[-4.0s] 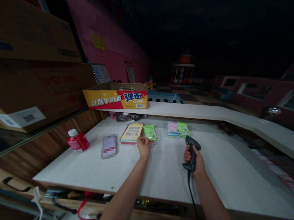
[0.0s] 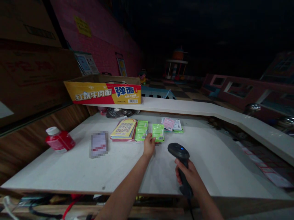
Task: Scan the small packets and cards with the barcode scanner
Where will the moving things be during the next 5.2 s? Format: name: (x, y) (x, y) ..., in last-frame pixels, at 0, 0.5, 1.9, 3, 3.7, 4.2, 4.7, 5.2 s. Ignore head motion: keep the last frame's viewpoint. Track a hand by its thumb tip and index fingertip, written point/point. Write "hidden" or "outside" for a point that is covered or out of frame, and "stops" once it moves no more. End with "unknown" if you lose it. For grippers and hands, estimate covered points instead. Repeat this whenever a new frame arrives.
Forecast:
black barcode scanner: (181, 164) (183, 160) (185, 147) (185, 146) (184, 146) (183, 148) (182, 162) (184, 158)
green packet: (158, 133) (158, 133) (143, 126) stops
pink packet: (168, 124) (168, 124) (168, 124) (168, 124) (165, 125) (158, 134) stops
left hand: (156, 137)/(155, 136) (157, 137)/(155, 136) (138, 125)/(138, 125) (157, 129)/(156, 127) (164, 129)/(160, 128) (156, 138)/(157, 137) stops
right hand: (175, 159)/(177, 164) (177, 153)/(177, 157) (185, 142)/(182, 144) (185, 141)/(181, 143) (185, 139)/(181, 142) (182, 141)/(179, 144) (176, 158)/(178, 164) (179, 152)/(178, 156)

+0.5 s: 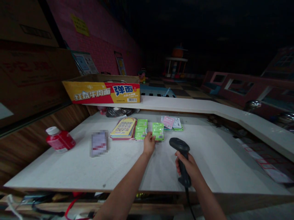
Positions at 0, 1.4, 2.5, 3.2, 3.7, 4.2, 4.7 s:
black barcode scanner: (182, 158) (184, 145) (185, 144) (184, 143) (183, 145) (182, 160) (183, 156)
green packet: (158, 131) (142, 125) stops
pink packet: (168, 122) (168, 122) (168, 122) (164, 124) (158, 132) stops
left hand: (156, 136)/(155, 135) (138, 124)/(137, 124) (156, 128)/(155, 125) (164, 127)/(160, 126) (156, 136)/(157, 135) stops
right hand: (176, 151)/(177, 155) (184, 139)/(181, 141) (184, 138)/(180, 141) (184, 137)/(180, 140) (182, 139)/(178, 142) (175, 156)/(178, 162) (178, 149)/(178, 154)

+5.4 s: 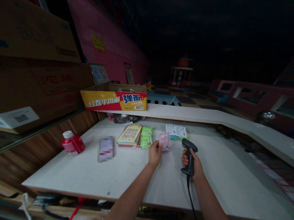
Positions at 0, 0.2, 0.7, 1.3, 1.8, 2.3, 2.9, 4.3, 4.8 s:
black barcode scanner: (189, 155) (190, 155) (190, 155) (190, 155) (189, 154) (190, 153) (191, 154) (192, 161) (193, 156)
pink packet: (164, 141) (153, 137) (149, 138) (145, 138) stops
white packet: (171, 129) (171, 129) (171, 129) (171, 129) (171, 129) (170, 128) (167, 145) (167, 147) (167, 144)
left hand: (161, 145)/(161, 145) (150, 140)/(148, 136) (146, 140)/(145, 137) (150, 148)/(152, 141) (166, 134)/(165, 132) (171, 131)/(166, 127) (163, 144)/(162, 145) stops
right hand: (189, 149)/(185, 152) (189, 149)/(185, 152) (189, 149)/(185, 152) (189, 149)/(186, 152) (189, 147)/(185, 150) (189, 146)/(186, 149) (191, 149)/(188, 151) (189, 153)/(186, 158) (194, 150)/(190, 152)

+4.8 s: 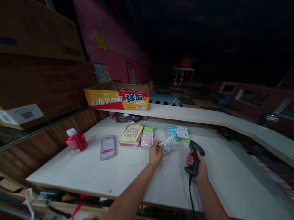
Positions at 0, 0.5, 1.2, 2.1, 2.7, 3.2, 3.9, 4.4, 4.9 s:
black barcode scanner: (195, 157) (195, 157) (195, 157) (195, 155) (195, 154) (195, 155) (192, 161) (196, 179) (193, 174)
white packet: (169, 144) (148, 130) stops
white packet: (182, 132) (182, 132) (182, 132) (182, 132) (183, 129) (181, 131) (172, 146) stops
left hand: (163, 145)/(163, 146) (147, 130)/(147, 131) (154, 139)/(152, 134) (176, 135)/(176, 132) (182, 132)/(175, 129) (175, 131)/(173, 132) (166, 142)/(165, 143) stops
right hand: (196, 152)/(192, 153) (195, 151)/(191, 152) (195, 151)/(191, 152) (195, 148)/(191, 151) (196, 147)/(192, 150) (195, 148)/(192, 151) (187, 153)/(186, 159) (188, 176)/(193, 182) (185, 170)/(190, 177)

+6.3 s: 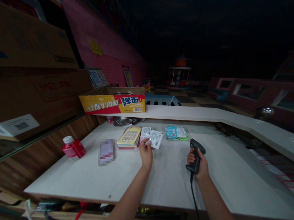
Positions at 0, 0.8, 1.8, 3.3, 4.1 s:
black barcode scanner: (196, 155) (196, 155) (195, 154) (192, 174) (192, 155)
white packet: (155, 139) (147, 140) stops
blue packet: (171, 131) (171, 131) (172, 130) (168, 141) (168, 142)
left hand: (150, 142)/(150, 140) (149, 148)/(149, 142) (167, 134)/(165, 132) (164, 146)/(162, 145) (164, 147)/(163, 147)
right hand: (196, 149)/(193, 151) (196, 150)/(193, 151) (195, 147)/(192, 149) (186, 166)/(187, 171) (192, 147)/(189, 150)

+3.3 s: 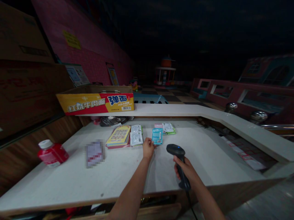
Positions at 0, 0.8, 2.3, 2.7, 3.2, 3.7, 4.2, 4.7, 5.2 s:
black barcode scanner: (179, 162) (179, 146) (179, 145) (178, 145) (178, 143) (178, 144) stops
blue packet: (157, 136) (157, 138) (135, 130) stops
white packet: (168, 127) (168, 127) (168, 127) (168, 127) (168, 127) (166, 126) (165, 126) (164, 129) (157, 137)
left hand: (154, 141)/(152, 141) (154, 143)/(152, 142) (142, 139)/(139, 134) (143, 137)/(142, 133) (165, 127)/(159, 126) (165, 129)/(161, 127) (166, 129)/(158, 126) (162, 132)/(160, 129) (157, 140)/(155, 139)
right hand: (173, 156)/(174, 160) (178, 139)/(176, 142) (178, 140)/(176, 142) (178, 139)/(176, 141) (178, 138)/(175, 140) (178, 138)/(176, 141) (178, 138)/(176, 141) (178, 138)/(176, 141) (178, 140)/(175, 142)

